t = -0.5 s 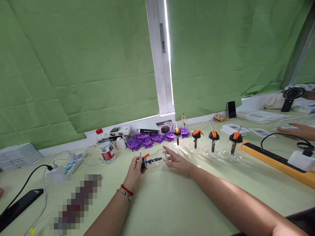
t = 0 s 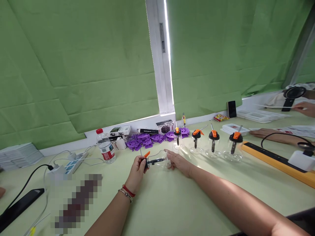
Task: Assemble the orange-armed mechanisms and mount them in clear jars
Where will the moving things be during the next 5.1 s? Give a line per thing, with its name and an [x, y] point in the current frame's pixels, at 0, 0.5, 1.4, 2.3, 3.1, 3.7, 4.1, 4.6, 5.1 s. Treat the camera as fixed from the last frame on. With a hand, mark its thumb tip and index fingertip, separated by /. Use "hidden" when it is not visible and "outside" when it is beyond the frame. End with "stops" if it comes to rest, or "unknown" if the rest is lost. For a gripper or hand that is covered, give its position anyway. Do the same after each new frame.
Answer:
clear glass jar: [158, 162] [158, 161] [158, 162] [159, 163] [159, 164] [156, 166] [154, 166] [154, 162] [145, 157]
black lid with orange lever: [146, 163] [145, 163] [145, 163] [146, 164] [146, 164] [145, 157] [148, 155] [150, 150] [141, 147]
black plastic tube piece: [159, 160] [159, 160] [159, 161] [159, 162] [160, 162] [157, 165] [154, 165] [153, 161] [144, 156]
left hand: [146, 159]/[145, 159] [144, 157]/[144, 159] [144, 157]/[144, 159] [145, 158]/[145, 160] [147, 159]/[146, 160] [152, 163]/[144, 152] [152, 162]/[145, 152] [154, 166]/[150, 156] [146, 160]/[140, 155]
right hand: [167, 154]/[163, 149] [167, 159]/[165, 147] [167, 162]/[165, 147] [166, 157]/[163, 157] [166, 155]/[165, 160] [161, 168]/[158, 156] [158, 175]/[159, 156] [159, 172]/[159, 157] [174, 146]/[183, 135]

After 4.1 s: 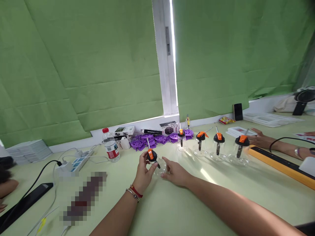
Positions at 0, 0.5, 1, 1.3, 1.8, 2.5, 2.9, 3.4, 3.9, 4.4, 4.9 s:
clear glass jar: [157, 166] [157, 162] [148, 157] [147, 155] [148, 155] [150, 157] [152, 160] [153, 180] [150, 178] [146, 177] [145, 176]
black lid with orange lever: [152, 155] [154, 150] [145, 147] [144, 146] [145, 144] [147, 147] [150, 149] [154, 159] [149, 159] [146, 159] [146, 159]
black plastic tube piece: [158, 165] [156, 161] [147, 156] [147, 155] [147, 154] [149, 156] [152, 159] [153, 177] [150, 177] [145, 176] [144, 176]
clear jar with orange-lever lid: [182, 140] [182, 140] [182, 140] [178, 140] [167, 144] [168, 145] [176, 142] stops
left hand: [156, 162]/[149, 151] [157, 166]/[153, 156] [149, 160]/[144, 154] [148, 159]/[143, 153] [149, 159]/[143, 152] [150, 162]/[146, 154] [156, 163]/[147, 151] [152, 179]/[158, 163] [151, 163]/[152, 167] [147, 162]/[149, 165] [146, 162]/[148, 165]
right hand: [161, 175]/[162, 157] [162, 172]/[163, 157] [177, 147]/[187, 137] [176, 148]/[183, 140] [168, 155]/[171, 144] [169, 154]/[171, 144] [173, 148]/[181, 136] [167, 145]/[170, 154] [164, 151]/[170, 157] [163, 155]/[165, 157] [164, 153]/[166, 158]

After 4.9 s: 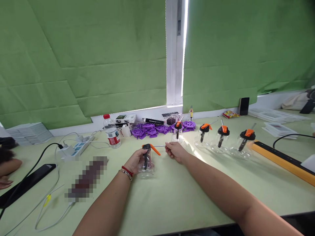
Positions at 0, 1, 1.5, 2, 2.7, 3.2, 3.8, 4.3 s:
clear glass jar: [146, 163] [144, 162] [141, 156] [151, 152] [154, 152] [152, 148] [151, 150] [166, 138]
black lid with orange lever: [147, 147] [144, 146] [133, 142] [136, 143] [140, 150] [138, 148] [137, 148] [126, 147]
black plastic tube piece: [145, 163] [143, 161] [140, 154] [150, 150] [153, 150] [152, 148] [151, 149] [137, 141]
left hand: [147, 150]/[149, 153] [144, 149]/[147, 152] [136, 145]/[139, 147] [143, 144]/[144, 141] [140, 139]/[141, 148] [135, 139]/[138, 147] [136, 139]/[137, 148] [123, 139]/[125, 143]
right hand: [165, 143]/[167, 147] [164, 145]/[164, 145] [161, 152]/[158, 153] [161, 142]/[155, 149] [159, 163]/[153, 144] [160, 154]/[157, 138] [158, 156]/[155, 138] [170, 148]/[167, 132]

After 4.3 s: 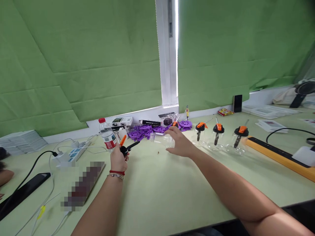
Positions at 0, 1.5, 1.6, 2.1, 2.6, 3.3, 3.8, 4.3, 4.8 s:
clear glass jar: [163, 139] [181, 137] stops
black lid with orange lever: [124, 150] [142, 153] [144, 149] [144, 152] [146, 153] [148, 155] stops
black plastic tube piece: [134, 144] [151, 157] [153, 156] [152, 159] stops
left hand: [120, 143]/[122, 147] [140, 144]/[141, 150] [143, 146]/[142, 144] [149, 152]/[144, 150] [154, 167]/[149, 151] [158, 170]/[149, 154] [157, 164]/[148, 154] [155, 163]/[148, 154] [158, 163]/[149, 154]
right hand: [167, 149]/[164, 133] [153, 160]/[150, 163] [152, 158]/[151, 161] [153, 164]/[156, 168] [153, 162]/[156, 168] [152, 163]/[157, 170] [156, 157]/[157, 164] [158, 159]/[151, 157] [158, 159]/[152, 160]

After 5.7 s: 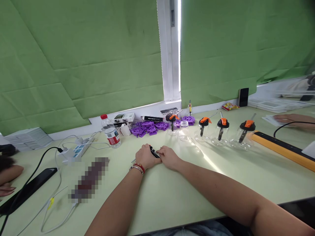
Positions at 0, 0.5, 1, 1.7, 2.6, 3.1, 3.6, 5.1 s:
black lid with orange lever: [151, 149] [151, 150] [151, 150] [146, 152] [139, 150] [138, 152] stops
black plastic tube piece: [156, 155] [156, 155] [156, 155] [152, 157] [163, 155] [170, 153] [171, 153] [175, 147]
left hand: [158, 158]/[151, 149] [158, 158]/[151, 149] [161, 159]/[150, 149] [157, 160]/[145, 147] [153, 156]/[142, 147] [161, 157]/[159, 148] [162, 157]/[162, 159] [155, 155]/[158, 158]
right hand: [161, 154]/[155, 155] [160, 154]/[154, 155] [164, 152]/[158, 152] [164, 160]/[158, 159] [163, 156]/[168, 161] [169, 152]/[174, 153] [170, 151]/[175, 151] [171, 145]/[174, 148]

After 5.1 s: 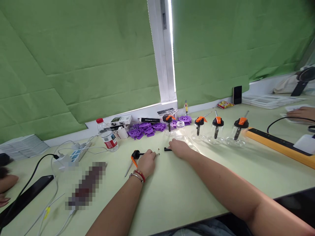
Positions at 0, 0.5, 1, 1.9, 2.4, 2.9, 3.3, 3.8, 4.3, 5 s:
left hand: [153, 157]/[156, 159] [153, 157]/[155, 161] [152, 157]/[153, 160] [156, 157]/[156, 159] [156, 157]/[156, 160] [158, 156]/[157, 158] [159, 155]/[159, 156] [160, 155]/[159, 156] [161, 157]/[160, 158] [138, 149]/[133, 155]
right hand: [169, 146]/[172, 148] [161, 158]/[162, 161] [174, 146]/[174, 148] [174, 146]/[172, 148] [173, 146]/[175, 147] [163, 150]/[163, 153] [158, 157]/[161, 157] [160, 154]/[161, 155] [171, 145]/[170, 148] [174, 146]/[173, 150]

